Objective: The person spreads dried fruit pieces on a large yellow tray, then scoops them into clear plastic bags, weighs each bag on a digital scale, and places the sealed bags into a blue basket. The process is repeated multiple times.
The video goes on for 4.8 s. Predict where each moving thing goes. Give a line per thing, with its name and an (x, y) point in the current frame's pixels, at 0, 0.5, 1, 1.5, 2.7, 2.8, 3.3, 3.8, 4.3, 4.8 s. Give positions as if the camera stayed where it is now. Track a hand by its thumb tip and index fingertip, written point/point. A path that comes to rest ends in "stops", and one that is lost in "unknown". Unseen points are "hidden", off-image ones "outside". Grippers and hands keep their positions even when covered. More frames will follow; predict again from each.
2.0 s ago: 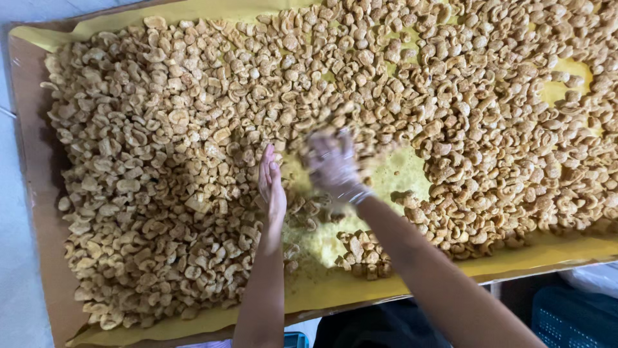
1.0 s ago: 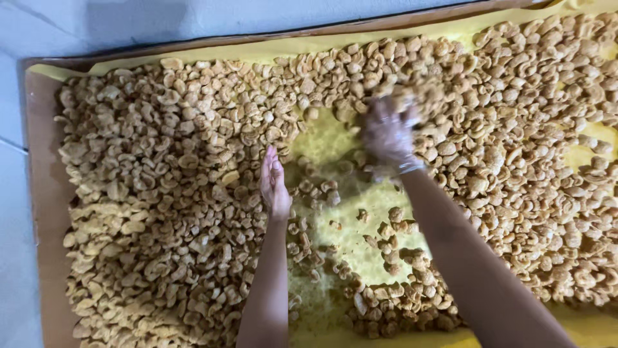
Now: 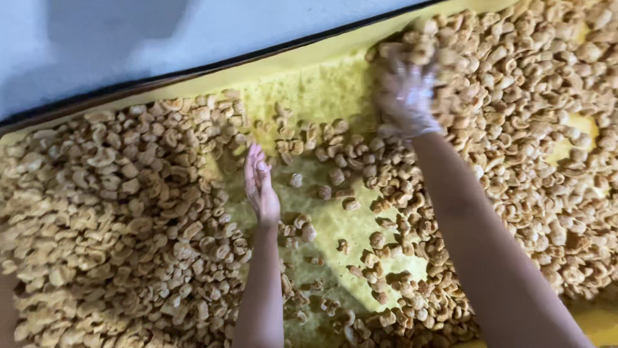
pile of tan dried fruit pieces: (473, 135) (488, 161) (508, 183) (533, 231) outside outside (617, 135) (603, 122) (608, 116) (584, 143)
left hand: (260, 165)/(253, 146) (254, 166)/(245, 147) (285, 182)/(277, 164) (280, 220)/(270, 197) (450, 116)/(436, 99) (437, 114)/(423, 98) (420, 108)/(403, 97) (356, 115)/(343, 103) (380, 95)/(366, 85) (487, 64)/(473, 53)
right hand: (381, 86)/(381, 72) (371, 107)/(371, 89) (384, 153)/(376, 139) (320, 224)/(319, 202) (522, 128)/(525, 103) (448, 142)/(451, 120) (532, 83)/(545, 58) (361, 127)/(353, 101) (485, 43)/(490, 27) outside

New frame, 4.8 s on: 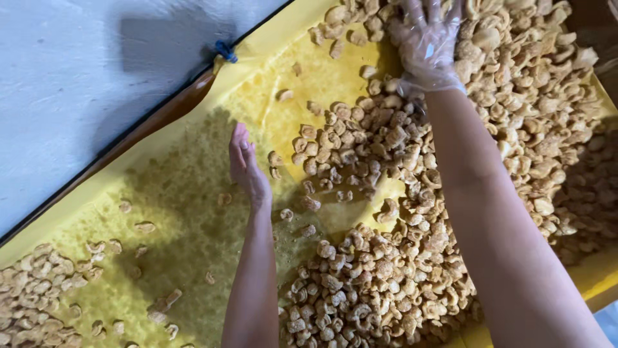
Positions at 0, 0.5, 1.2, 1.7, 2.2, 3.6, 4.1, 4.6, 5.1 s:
pile of tan dried fruit pieces: (415, 155) (435, 157) (466, 194) (423, 220) (414, 238) (434, 215) (463, 173) (429, 158) (460, 158)
left hand: (241, 142)/(237, 126) (217, 183)/(211, 164) (324, 164)/(318, 145) (234, 257)/(229, 234) (227, 292)/(223, 268) (257, 298)/(256, 268) (339, 250)/(336, 223) (276, 250)/(270, 224) (274, 244)/(268, 219)
right hand: (400, 33)/(396, 22) (275, 215)/(252, 190) (474, 163)/(483, 107) outside/(270, 334) (360, 316)/(338, 289) (398, 336)/(368, 314) (496, 226)/(478, 196) (334, 298)/(318, 281) (418, 213)/(399, 184)

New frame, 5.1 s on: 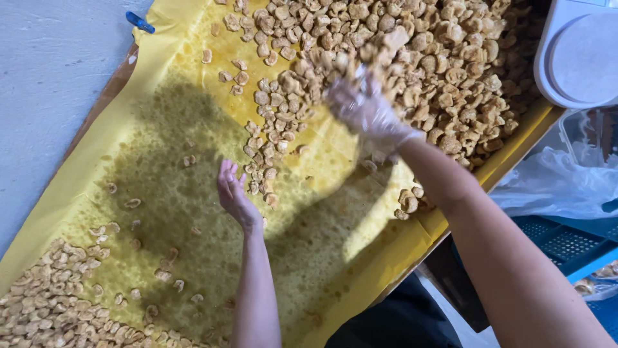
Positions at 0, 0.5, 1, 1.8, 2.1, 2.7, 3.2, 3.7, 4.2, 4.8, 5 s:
pile of tan dried fruit pieces: (386, 68) (389, 70) (399, 58) (406, 46) (401, 50) (403, 59) outside outside outside outside outside
left hand: (227, 174)/(223, 160) (197, 184)/(193, 171) (208, 175)/(205, 163) (245, 147)/(244, 133) (248, 160)/(245, 145) (246, 185)/(240, 167) outside/(143, 341) outside outside outside outside
right hand: (352, 121)/(323, 97) (278, 171)/(266, 153) (295, 107)/(269, 93) (396, 100)/(359, 102) (394, 178)/(372, 134) (393, 213)/(374, 199) (295, 213)/(291, 189) outside outside outside outside

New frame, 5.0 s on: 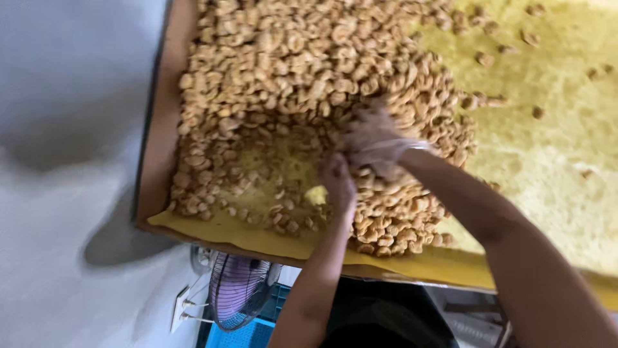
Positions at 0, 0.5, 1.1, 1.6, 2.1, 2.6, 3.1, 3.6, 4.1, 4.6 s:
pile of tan dried fruit pieces: (328, 97) (364, 89) (351, 70) (380, 81) (435, 84) (521, 94) (560, 99) (597, 124) (564, 152) outside
left hand: (339, 158)/(340, 154) (299, 88)/(288, 69) (253, 47)/(243, 42) (430, 70)/(423, 57) (415, 53)/(404, 38) (504, 49)/(493, 35) (532, 36)/(520, 21) (579, 50)/(564, 33) (548, 72)/(542, 52) (578, 76)/(570, 59)
right hand: (349, 165)/(340, 146) (346, 103)/(345, 68) (255, 40)/(255, 6) (440, 86)/(449, 59) (419, 99)/(428, 61) (573, 48)/(604, 22) outside (598, 119)/(614, 106) (527, 183)/(550, 155) (577, 137)/(595, 115)

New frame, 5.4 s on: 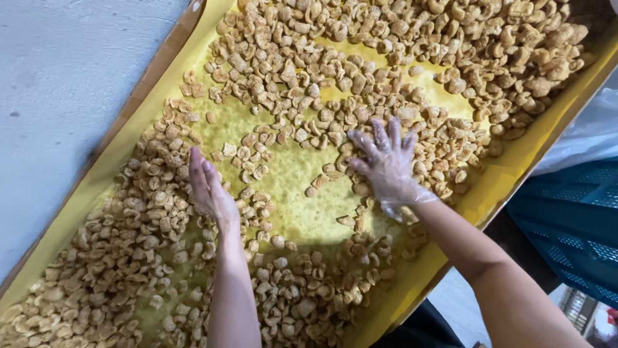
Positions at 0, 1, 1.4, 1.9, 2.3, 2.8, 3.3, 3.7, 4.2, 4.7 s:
pile of tan dried fruit pieces: (328, 126) (238, 276) (237, 248) (234, 198) (247, 193) (268, 201) (244, 227) (207, 247) (164, 327) outside
left hand: (205, 164)/(192, 147) (131, 310)/(119, 285) (123, 300)/(113, 278) (101, 273)/(93, 253) (105, 245)/(97, 227) (125, 244)/(115, 223) (141, 269)/(130, 247) outside/(86, 333) outside outside
right hand: (351, 156)/(350, 120) outside/(272, 318) outside (155, 253)/(136, 220) (178, 173)/(176, 135) (269, 200)/(275, 156) (279, 301)/(262, 257) (246, 325)/(230, 303) outside/(97, 337) outside

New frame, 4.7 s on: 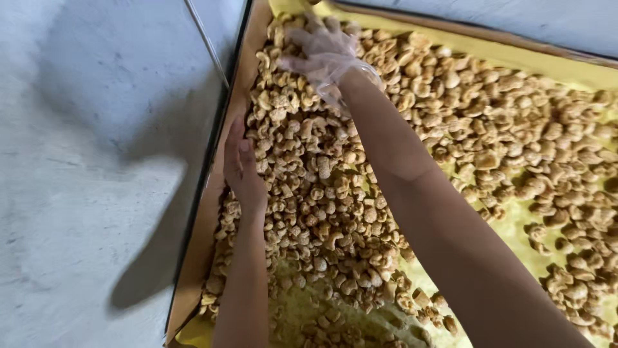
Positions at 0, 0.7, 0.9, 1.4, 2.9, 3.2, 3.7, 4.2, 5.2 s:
pile of tan dried fruit pieces: (377, 174) (459, 233) (490, 243) (486, 240) (401, 230) (413, 240) (413, 240) (445, 246) (415, 199)
left hand: (244, 143)/(238, 118) (330, 154)/(325, 124) (364, 165)/(358, 132) (375, 165)/(369, 139) (222, 214)/(221, 184) (244, 197)/(243, 171) (286, 238)/(274, 215) (397, 300)/(384, 259) (363, 121)/(352, 87)
right hand: (279, 65)/(286, 31) (436, 309)/(453, 259) (444, 205)/(455, 169) (479, 200)/(512, 163) (255, 217)/(251, 174) (343, 284)/(334, 240) (303, 314)/(291, 276) (382, 264)/(395, 229) (385, 108)/(401, 71)

